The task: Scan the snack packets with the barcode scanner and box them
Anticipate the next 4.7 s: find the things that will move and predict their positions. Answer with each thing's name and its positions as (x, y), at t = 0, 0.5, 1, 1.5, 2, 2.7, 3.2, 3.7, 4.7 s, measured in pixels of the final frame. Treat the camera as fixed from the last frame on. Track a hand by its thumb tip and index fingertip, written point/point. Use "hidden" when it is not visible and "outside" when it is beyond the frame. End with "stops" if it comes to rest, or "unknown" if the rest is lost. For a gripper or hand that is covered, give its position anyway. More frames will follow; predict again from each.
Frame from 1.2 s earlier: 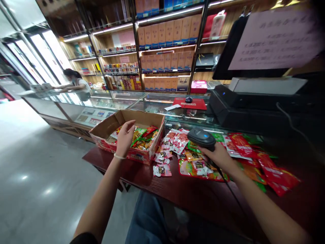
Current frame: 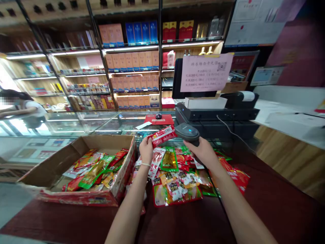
black barcode scanner: (187, 134) (178, 133) (180, 133) (144, 152) (154, 165) (163, 160) (172, 153) (169, 149) (157, 152)
long red snack packet: (162, 136) (156, 130) (152, 129) (120, 148) (85, 169) stops
small pink and white snack packet: (130, 209) (130, 209) (130, 209) (130, 209) (130, 209) (145, 199) (151, 156) hidden hidden
left hand: (152, 138)/(153, 137) (143, 134)/(144, 132) (134, 132)/(136, 128) (89, 164)/(90, 153) (125, 191)/(131, 179) (143, 187)/(145, 193) (149, 152)/(152, 153) unknown
right hand: (184, 143)/(186, 143) (174, 141)/(176, 140) (172, 142)/(178, 148) (142, 163)/(144, 159) (156, 178)/(152, 168) (167, 174)/(162, 164) (173, 162)/(171, 156) (170, 159)/(168, 154) (156, 163)/(156, 156)

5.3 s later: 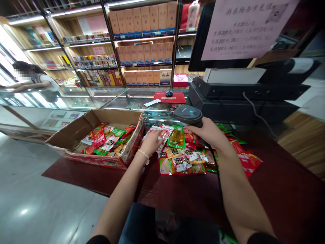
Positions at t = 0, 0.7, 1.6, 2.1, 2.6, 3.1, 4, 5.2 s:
black barcode scanner: (188, 115) (189, 115) (183, 121) (175, 123) (168, 126) (164, 128) (175, 122) (172, 127)
white and red snack packet: (164, 136) (163, 129) (161, 130) (136, 109) (99, 134) stops
small pink and white snack packet: (139, 161) (139, 161) (139, 161) (139, 161) (139, 161) (144, 151) (153, 135) (153, 138)
left hand: (164, 140)/(164, 132) (160, 136)/(162, 131) (159, 132)/(160, 129) (124, 121)/(127, 113) (112, 134)/(114, 129) (144, 152)/(149, 146) (156, 135)/(155, 133) (157, 139)/(152, 134)
right hand: (185, 127)/(189, 128) (185, 125)/(187, 124) (183, 131)/(182, 126) unknown

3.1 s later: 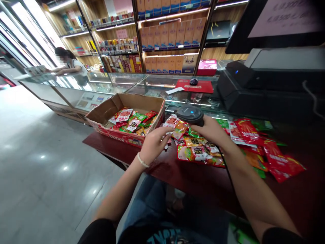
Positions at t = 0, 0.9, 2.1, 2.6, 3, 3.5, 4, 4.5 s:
black barcode scanner: (190, 115) (205, 109) (199, 114) (199, 110) (193, 114) (196, 112) (199, 110) (195, 116)
small pink and white snack packet: (166, 135) (176, 121) (175, 124) (149, 104) hidden hidden hidden hidden
small pink and white snack packet: hidden hidden hidden (161, 144) (161, 144) (165, 138) (167, 133) (170, 127)
left hand: (169, 134)/(174, 130) (179, 121)/(177, 120) (179, 126)/(174, 121) (148, 109)/(149, 99) (137, 114)/(140, 108) (171, 131)/(178, 126) (168, 136)/(172, 129) (171, 130)/(170, 126)
right hand: (190, 126)/(190, 120) (203, 121)/(202, 114) (199, 123)/(198, 119) (195, 119)/(195, 117) (190, 123)/(189, 117) (193, 122)/(193, 117) (195, 121)/(195, 116) (196, 126)/(194, 120)

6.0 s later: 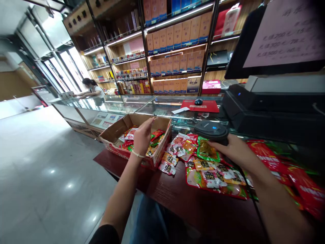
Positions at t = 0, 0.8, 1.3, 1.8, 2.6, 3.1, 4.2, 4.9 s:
black barcode scanner: (211, 131) (219, 129) (215, 130) (232, 151) (235, 185) (235, 180) (238, 180) (264, 206)
orange and clear snack packet: (189, 147) (189, 147) (190, 147) (188, 152) (177, 158) hidden hidden hidden
small pink and white snack packet: (167, 168) (167, 168) (167, 168) (167, 168) (167, 168) (167, 168) (178, 168) (215, 164)
left hand: (153, 129)/(155, 119) (192, 156)/(189, 145) (187, 154)/(188, 151) (181, 144)/(184, 145) (172, 145)/(173, 138) (144, 137)/(146, 132) (176, 169)/(177, 168) (211, 163)/(208, 161)
right hand: (207, 142)/(210, 143) (215, 140)/(215, 136) (212, 140)/(213, 137) (225, 163)/(227, 155) (228, 200)/(230, 191) (226, 193)/(232, 191) (229, 192)/(234, 193) (260, 220)/(258, 199)

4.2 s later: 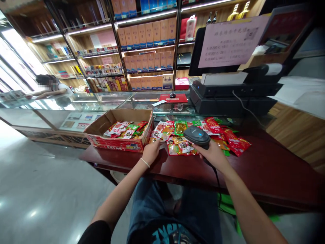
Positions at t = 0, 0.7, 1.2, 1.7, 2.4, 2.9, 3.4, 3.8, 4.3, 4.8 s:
black barcode scanner: (197, 137) (210, 148) (210, 145) (208, 140) (215, 137) (219, 137) (219, 135) (227, 137) (223, 139) (217, 130)
small pink and white snack packet: (162, 144) (187, 134) (184, 132) (138, 113) hidden hidden hidden hidden hidden hidden
green snack packet: (180, 127) (180, 127) (180, 127) (180, 127) (180, 127) (183, 127) (187, 117) (196, 120) (201, 118) (166, 107)
left hand: (161, 145)/(162, 144) (183, 134)/(182, 133) (182, 133)/(181, 132) (136, 117)/(137, 114) (180, 134)/(184, 126) (180, 134)/(183, 131) (182, 120)/(181, 118) (188, 123)/(190, 121) (195, 122)/(199, 121) (160, 112)/(159, 109)
right hand: (193, 145)/(196, 146) (208, 155)/(208, 146) (208, 153)/(208, 143) (205, 148)/(205, 139) (212, 144)/(211, 139) (215, 143)/(216, 142) (213, 141)/(216, 138) (221, 141)/(225, 136) (219, 145)/(219, 141) (210, 136)/(212, 133)

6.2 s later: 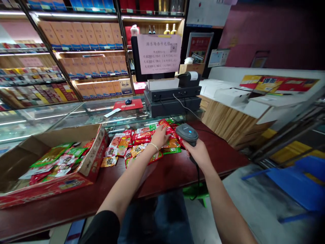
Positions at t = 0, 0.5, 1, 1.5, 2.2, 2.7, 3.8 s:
black barcode scanner: (187, 134) (187, 136) (176, 143) (168, 147) (157, 134) (176, 133) (176, 138)
long red snack packet: (166, 127) (167, 129) (147, 140) (141, 142) (95, 148) (46, 154) (46, 154)
white and red snack packet: hidden hidden (161, 130) (161, 130) (161, 130) (161, 130) (145, 127)
left hand: (170, 135)/(169, 127) (168, 138)/(170, 132) (143, 143)/(142, 143) (135, 146)/(136, 145) (65, 149)/(65, 140) (146, 136)/(148, 130) (137, 133)/(138, 132)
right hand: (182, 141)/(185, 145) (182, 143)/(184, 145) (173, 151)/(175, 148) (165, 156)/(167, 152) (152, 143)/(156, 142) (170, 141)/(173, 142) (171, 145)/(174, 140)

